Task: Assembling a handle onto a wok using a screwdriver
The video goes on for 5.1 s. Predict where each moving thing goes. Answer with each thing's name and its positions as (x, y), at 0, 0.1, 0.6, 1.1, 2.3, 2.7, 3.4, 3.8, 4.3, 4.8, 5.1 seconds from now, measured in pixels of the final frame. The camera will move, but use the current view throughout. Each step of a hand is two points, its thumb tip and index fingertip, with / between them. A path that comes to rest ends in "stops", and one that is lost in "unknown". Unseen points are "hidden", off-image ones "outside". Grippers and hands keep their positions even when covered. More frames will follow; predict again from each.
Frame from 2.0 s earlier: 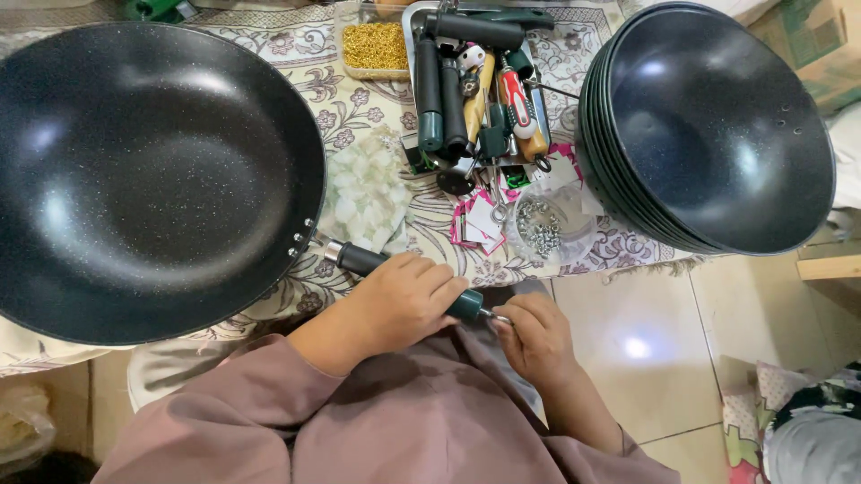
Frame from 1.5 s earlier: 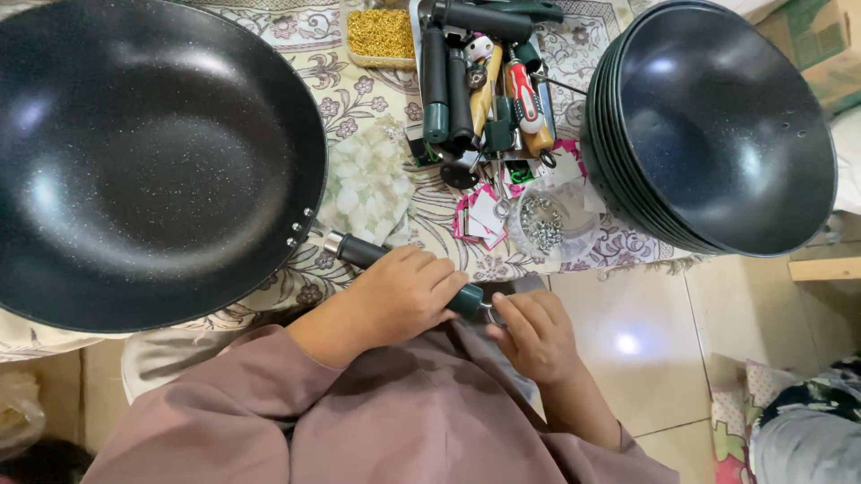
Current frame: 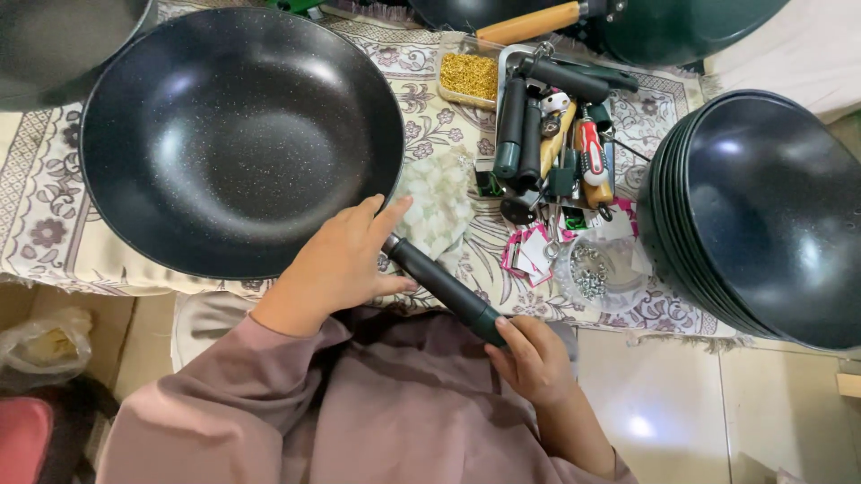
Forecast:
large black speckled wok: (242, 142) (246, 145) (286, 149) (283, 148) (280, 144) (279, 145) (271, 134) (265, 127) stops
black and green wok handle: (447, 289) (451, 294) (488, 303) (483, 302) (483, 304) (480, 306) (469, 294) (460, 286) (455, 280) stops
metal hanging ring screw: hidden hidden hidden (545, 364) (546, 362) (541, 357) (532, 349) (527, 344) stops
left hand: (411, 290)/(407, 200) (415, 293)/(416, 209) (465, 311)/(460, 248) (457, 303)/(451, 250) (455, 302)/(450, 252) (455, 308)/(451, 254) (500, 354)/(530, 312) (486, 339)/(495, 303) (482, 333)/(492, 296) stops
right hand: (492, 348)/(502, 323) (495, 351)/(505, 326) (544, 347)/(543, 325) (518, 357)/(536, 327) (512, 350)/(534, 330) (533, 331)/(524, 319) (544, 323)/(524, 312) (540, 343)/(531, 308) (519, 349)/(522, 335) (513, 359)/(537, 332) (530, 339)/(524, 332)

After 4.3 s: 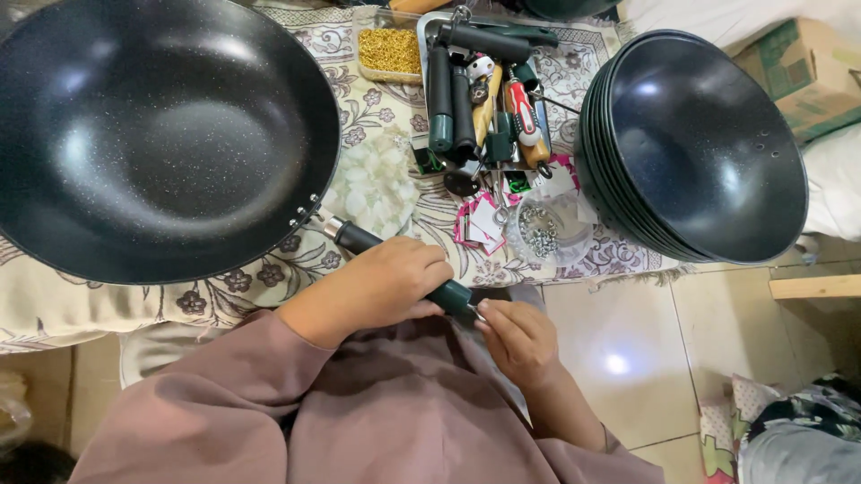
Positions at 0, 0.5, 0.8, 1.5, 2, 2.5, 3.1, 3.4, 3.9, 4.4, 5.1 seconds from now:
large black speckled wok: (156, 137) (159, 131) (159, 131) (159, 128) (156, 128) (151, 130) (157, 129) (153, 127) (145, 134) (142, 134) (176, 154)
black and green wok handle: (402, 266) (398, 261) (400, 262) (402, 266) (398, 263) (397, 262) (395, 263) (399, 265) (395, 269) (389, 267) (429, 285)
left hand: (438, 313)/(441, 275) (435, 311)/(438, 273) (438, 309)/(441, 273) (438, 314)/(442, 274) (436, 313)/(440, 273) (437, 312)/(440, 272) (436, 312)/(439, 272) (436, 311)/(438, 271) (425, 310)/(427, 248) (376, 284)/(346, 195) (406, 300)/(380, 224)
right hand: (476, 322)/(476, 307) (471, 333)/(489, 302) (485, 310)/(479, 304) (468, 326)/(473, 302) (464, 340)/(487, 298) (486, 298)/(472, 314) (482, 303)/(471, 317) (451, 334)/(462, 294) (447, 314)/(441, 289) (442, 320)/(445, 290) (494, 308)/(478, 294)

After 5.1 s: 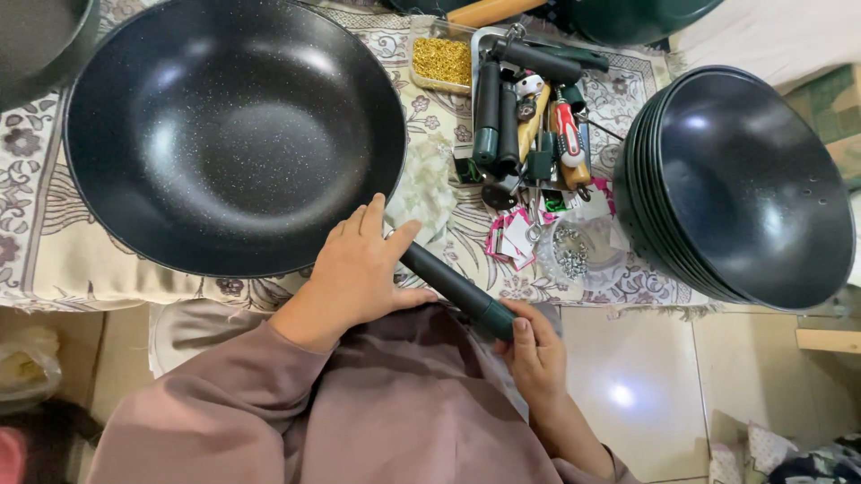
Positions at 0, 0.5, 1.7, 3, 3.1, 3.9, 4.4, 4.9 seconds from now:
large black speckled wok: (235, 134) (227, 129) (223, 125) (216, 117) (217, 118) (232, 108) stops
black and green wok handle: (457, 289) (446, 278) (437, 276) (430, 271) stops
metal hanging ring screw: hidden (512, 332) (506, 335) (495, 327) (498, 332) (495, 320) stops
left hand: (435, 301)/(418, 224) (463, 322)/(466, 255) (476, 326)/(469, 284) (469, 323)/(465, 277) (470, 322)/(464, 278) (473, 312)/(465, 272) stops
right hand: (520, 319)/(504, 304) (490, 328)/(501, 288) (510, 351)/(512, 334) (502, 326)/(494, 330) (507, 315)/(495, 343) (505, 315)/(494, 322) (492, 331)/(498, 313) (515, 322)/(495, 323)

